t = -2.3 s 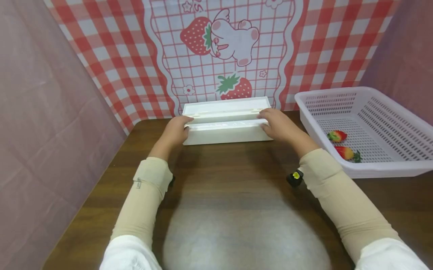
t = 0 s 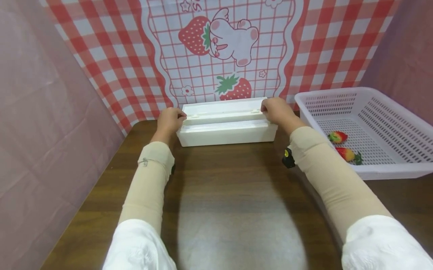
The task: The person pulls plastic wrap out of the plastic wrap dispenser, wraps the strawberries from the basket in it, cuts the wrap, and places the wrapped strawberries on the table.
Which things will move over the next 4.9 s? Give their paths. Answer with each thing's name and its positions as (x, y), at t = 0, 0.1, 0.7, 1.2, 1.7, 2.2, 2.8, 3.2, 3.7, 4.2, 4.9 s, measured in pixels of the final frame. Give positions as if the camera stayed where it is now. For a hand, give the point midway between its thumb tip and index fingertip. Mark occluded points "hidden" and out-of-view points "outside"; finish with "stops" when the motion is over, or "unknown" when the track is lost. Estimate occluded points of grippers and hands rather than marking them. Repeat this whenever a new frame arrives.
clear plastic wrap sheet: (225, 120) (224, 119) (225, 116) (225, 113) (225, 110) (224, 106) (224, 102) (224, 100) (224, 96) (223, 92) (222, 87)
left hand: (190, 117) (190, 115) (189, 109) (187, 105) (184, 100) (182, 95) (179, 87) (178, 81) (176, 74) (172, 67) (169, 55)
right hand: (267, 112) (267, 110) (268, 103) (270, 98) (270, 94) (272, 88) (272, 80) (273, 75) (275, 67) (274, 58) (277, 43)

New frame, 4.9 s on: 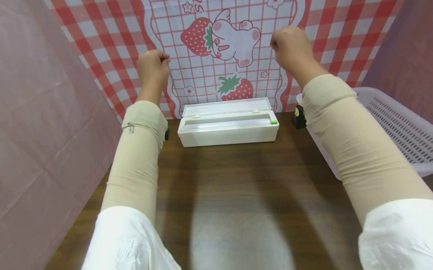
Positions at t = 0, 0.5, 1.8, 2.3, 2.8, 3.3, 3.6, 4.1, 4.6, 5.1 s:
clear plastic wrap sheet: (224, 88) (224, 83) (224, 76) (222, 78) (223, 90) (226, 123) (227, 148) (227, 170) (229, 174) (229, 174)
left hand: (172, 56) (171, 48) (164, 32) (158, 36) (152, 62) (151, 129) (161, 167) (173, 198) (180, 208) (181, 211)
right hand: (279, 44) (283, 37) (286, 16) (286, 20) (297, 53) (301, 122) (301, 162) (290, 200) (287, 211) (291, 213)

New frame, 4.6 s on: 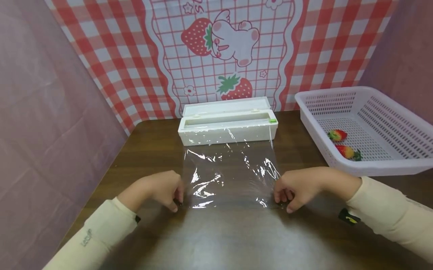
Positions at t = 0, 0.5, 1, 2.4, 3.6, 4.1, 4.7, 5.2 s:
red and yellow strawberry: (338, 136) (338, 136) (338, 136) (338, 136) (338, 136) (338, 129) (339, 122) (343, 117)
left hand: (182, 205) (182, 208) (202, 182) (242, 196) (245, 200) stops
right hand: (287, 207) (291, 208) (297, 189) (339, 114) (335, 138) unknown

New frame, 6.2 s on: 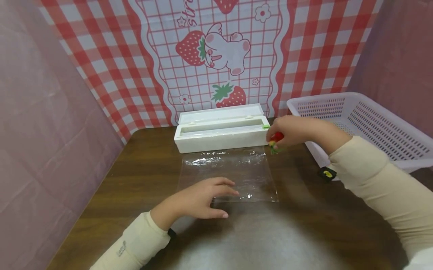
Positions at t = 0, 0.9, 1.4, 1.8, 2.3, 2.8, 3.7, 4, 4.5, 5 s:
red and yellow strawberry: (275, 140) (230, 172) (220, 174) (223, 174) (223, 176) (225, 179) stops
left hand: (237, 204) (235, 204) (234, 205) (234, 204) (233, 204) (210, 196) (184, 201) (184, 199) (188, 202) (187, 186)
right hand: (275, 147) (231, 176) (223, 179) (225, 177) (229, 177) (247, 178) (278, 199) (278, 192) (273, 178) (271, 168)

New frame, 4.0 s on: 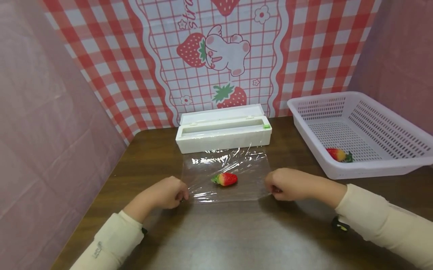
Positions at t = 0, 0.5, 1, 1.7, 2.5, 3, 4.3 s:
clear plastic wrap sheet: (226, 173) (226, 169) (226, 166) (227, 167) (228, 167) (225, 163) (224, 157)
red and yellow strawberry: (226, 179) (226, 179) (226, 179) (226, 179) (226, 179) (227, 180) (224, 167)
left hand: (186, 198) (190, 202) (189, 186) (189, 181) (189, 180) (222, 180) (221, 160)
right hand: (278, 192) (274, 177) (272, 167) (270, 172) (278, 171) (237, 183) (233, 160)

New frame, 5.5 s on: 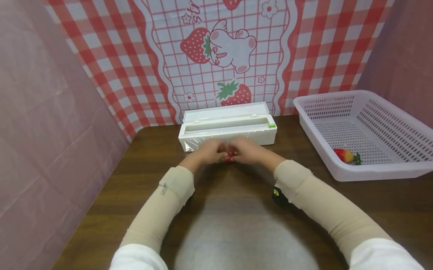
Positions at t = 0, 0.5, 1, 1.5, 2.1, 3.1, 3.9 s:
left hand: (231, 153) (229, 148) (228, 147) (233, 142) (264, 125) (274, 128) (265, 126)
right hand: (235, 154) (236, 148) (261, 127) (277, 124) (274, 124) stops

